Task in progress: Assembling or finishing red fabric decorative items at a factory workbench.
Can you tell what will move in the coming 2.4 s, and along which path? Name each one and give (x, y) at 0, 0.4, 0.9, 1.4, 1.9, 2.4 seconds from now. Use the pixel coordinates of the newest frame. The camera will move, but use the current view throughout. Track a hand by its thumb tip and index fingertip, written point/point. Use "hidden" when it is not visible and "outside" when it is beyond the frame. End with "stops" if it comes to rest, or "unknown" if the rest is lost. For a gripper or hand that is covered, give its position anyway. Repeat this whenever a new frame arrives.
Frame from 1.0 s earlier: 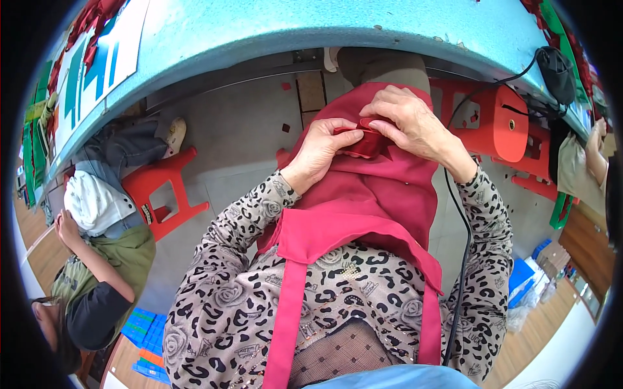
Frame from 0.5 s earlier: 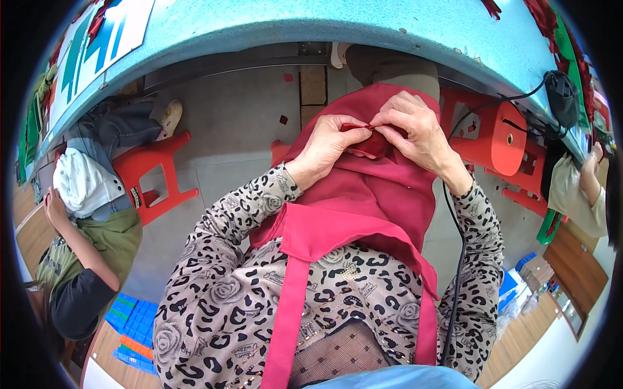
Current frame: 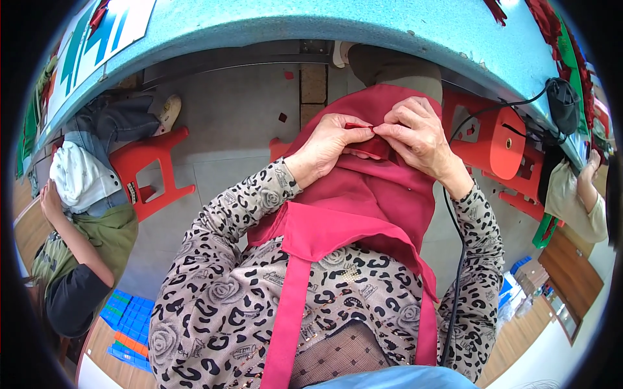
red satin ribbon bow: (369, 145) (371, 145) (380, 142) (403, 133) (423, 126) (442, 127)
left hand: (370, 129)/(374, 129) (372, 130)/(375, 130) (382, 129)/(385, 127) (398, 122)/(398, 121) (416, 112)/(417, 111) (434, 113)/(434, 113)
right hand: (389, 136)/(383, 129) (389, 137)/(386, 130) (400, 135)/(398, 125) (428, 121)/(428, 112) (453, 113)/(457, 107) (478, 121)/(481, 115)

